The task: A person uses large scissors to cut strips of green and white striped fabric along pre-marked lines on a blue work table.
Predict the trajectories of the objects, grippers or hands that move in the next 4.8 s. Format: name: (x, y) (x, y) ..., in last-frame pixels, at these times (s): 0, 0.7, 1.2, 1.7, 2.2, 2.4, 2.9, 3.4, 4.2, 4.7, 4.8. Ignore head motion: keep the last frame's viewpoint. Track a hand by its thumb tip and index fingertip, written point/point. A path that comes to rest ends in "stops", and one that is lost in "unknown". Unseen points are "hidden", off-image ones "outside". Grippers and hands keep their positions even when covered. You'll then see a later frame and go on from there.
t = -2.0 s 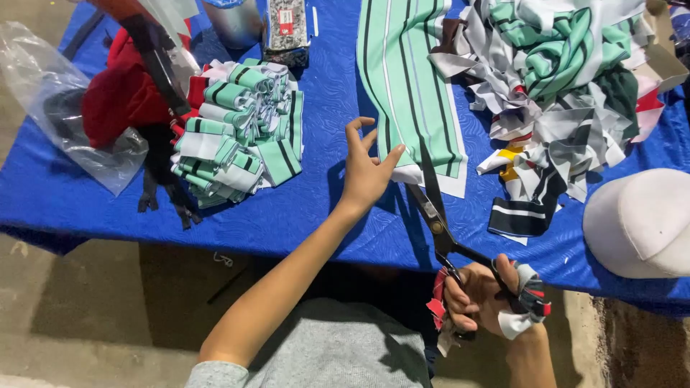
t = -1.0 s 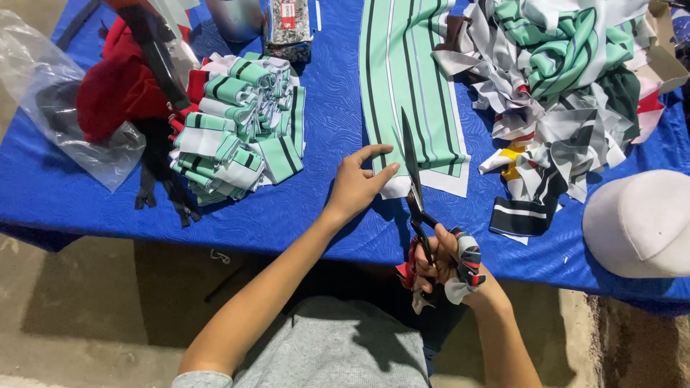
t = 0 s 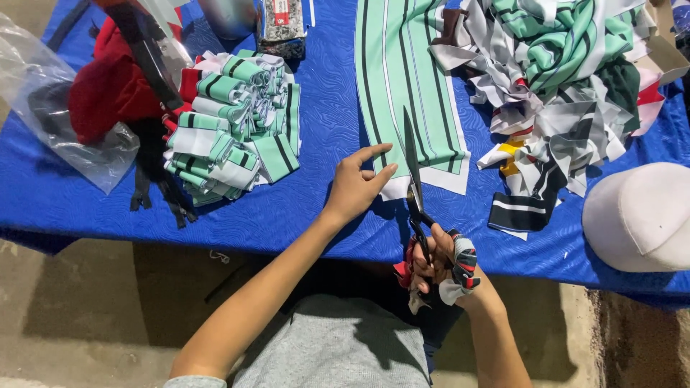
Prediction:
large black scissors with cloth-wrapped handles: (415, 200) (413, 201) (414, 198) (414, 198) (414, 194) (414, 195) (414, 189) (414, 184) (414, 181) (415, 177) (415, 174)
right hand: (434, 224)/(418, 263) (427, 261)/(407, 234) (431, 244)/(411, 240) (435, 225)/(414, 247) (436, 227)/(406, 241) (430, 214)/(415, 255) (433, 206)/(417, 250) (434, 200)/(415, 243) (437, 195)/(415, 239) (435, 193)/(411, 235) (437, 186)/(413, 228)

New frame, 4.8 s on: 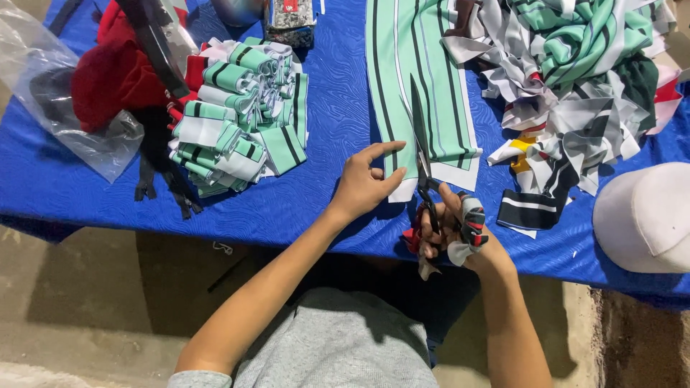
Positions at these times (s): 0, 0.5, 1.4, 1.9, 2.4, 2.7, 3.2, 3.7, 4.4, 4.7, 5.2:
left hand: (402, 173)/(405, 143) (401, 173)/(404, 144) (399, 166)/(390, 130) (398, 127)/(382, 126) (401, 119)/(390, 101) (403, 130)/(403, 113) (401, 135)/(401, 115) stops
right hand: (446, 182)/(420, 225) (441, 176)/(413, 220) (442, 172)/(410, 217) (439, 172)/(414, 223) (441, 173)/(414, 225) (441, 175)/(415, 227) (437, 181)/(413, 230) (435, 183)/(416, 229) (447, 187)/(415, 227) (440, 186)/(415, 227) (433, 183)/(415, 212)

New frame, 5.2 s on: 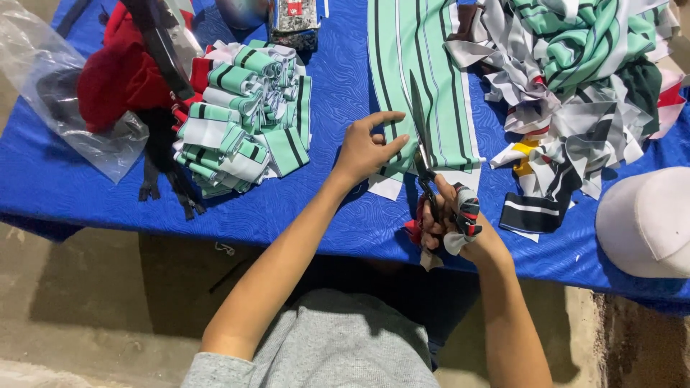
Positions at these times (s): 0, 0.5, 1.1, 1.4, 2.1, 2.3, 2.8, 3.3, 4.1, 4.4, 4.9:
large black scissors with cloth-wrapped handles: (424, 164) (422, 158) (422, 152) (422, 146) (421, 146) (424, 145) (422, 155) (420, 158) (420, 153) (418, 154) (420, 148)
right hand: (436, 185)/(417, 214) (433, 196)/(403, 204) (431, 187)/(403, 196) (433, 180)/(406, 191) (430, 178)/(405, 189) (433, 180)/(408, 190) (430, 192)/(406, 201) (423, 193)/(402, 202) (418, 188)/(400, 197) (413, 186)/(396, 197) (413, 179)/(398, 190)

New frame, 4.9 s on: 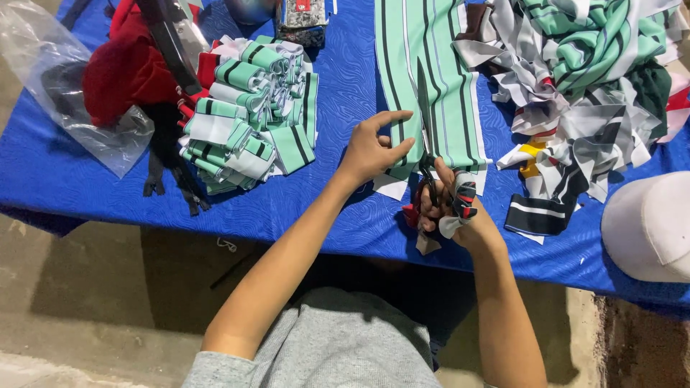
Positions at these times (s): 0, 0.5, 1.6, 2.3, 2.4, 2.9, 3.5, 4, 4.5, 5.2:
large black scissors with cloth-wrapped handles: (427, 149) (427, 148) (430, 139) (429, 133) (428, 132) (427, 129) (433, 139) (506, 192) (471, 179) (439, 146)
left hand: (411, 142)/(413, 115) (412, 142)/(414, 115) (412, 145)/(415, 117) (412, 145)/(416, 117) (411, 145)/(415, 117) (412, 146)/(416, 118) (385, 127)/(390, 113) (442, 187)/(443, 165) (408, 107)/(408, 97) (415, 108)/(415, 106)
right hand: (420, 180)/(404, 191) (424, 175)/(408, 187) (426, 165)/(412, 177) (424, 157)/(412, 170) (423, 159)/(412, 171) (428, 147)/(418, 168) (461, 142)/(435, 194) (548, 208)/(519, 255) (511, 189)/(476, 237) (458, 164)/(436, 206)

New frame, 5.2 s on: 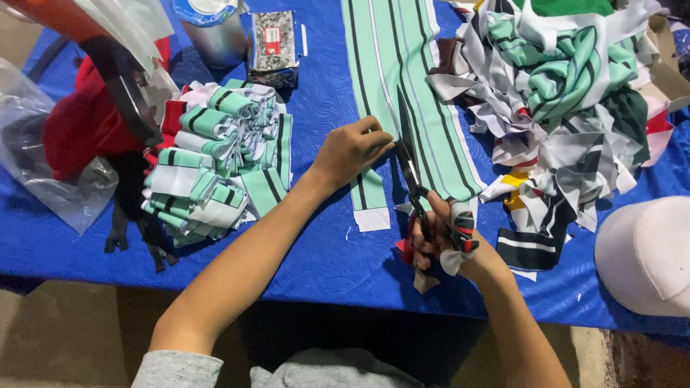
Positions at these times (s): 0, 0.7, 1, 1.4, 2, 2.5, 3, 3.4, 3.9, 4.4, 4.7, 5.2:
large black scissors with cloth-wrapped handles: (415, 185) (409, 173) (407, 173) (406, 171) (406, 169) (406, 163) (406, 156) (405, 153) (403, 146) (402, 145) (400, 139) (398, 139)
right hand: (435, 205)/(418, 248) (424, 191)/(414, 235) (421, 191)/(412, 235) (420, 186)/(414, 229) (418, 185)/(416, 227) (418, 177)/(418, 219) (417, 170)/(419, 211) (414, 167)/(419, 207) (407, 156)/(419, 196) (399, 158)/(415, 201) (396, 150)/(413, 196) (397, 150)/(408, 196)

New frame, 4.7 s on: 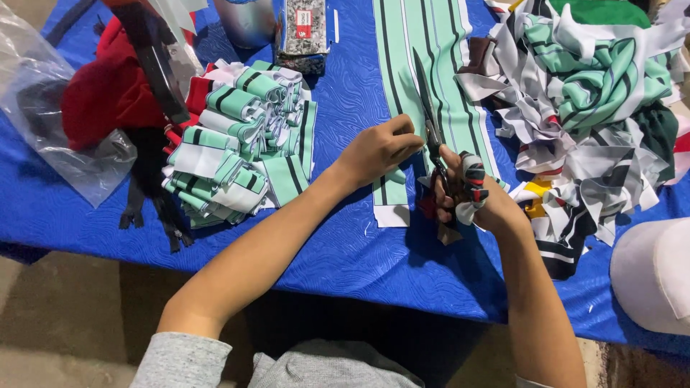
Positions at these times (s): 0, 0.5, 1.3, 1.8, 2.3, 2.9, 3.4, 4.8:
left hand: (416, 146)/(416, 147) (417, 146)/(418, 149) (421, 151)/(417, 153) (407, 131)/(385, 102) (401, 112)/(402, 96) (405, 122)/(411, 99) (407, 128)/(409, 102) (408, 130)/(411, 100)
right hand: (428, 148)/(440, 196) (430, 148)/(435, 196) (425, 148)/(430, 190) (435, 165)/(444, 202) (437, 166)/(445, 203) (431, 163)/(440, 201) (418, 163)/(428, 202) (415, 157)/(429, 198)

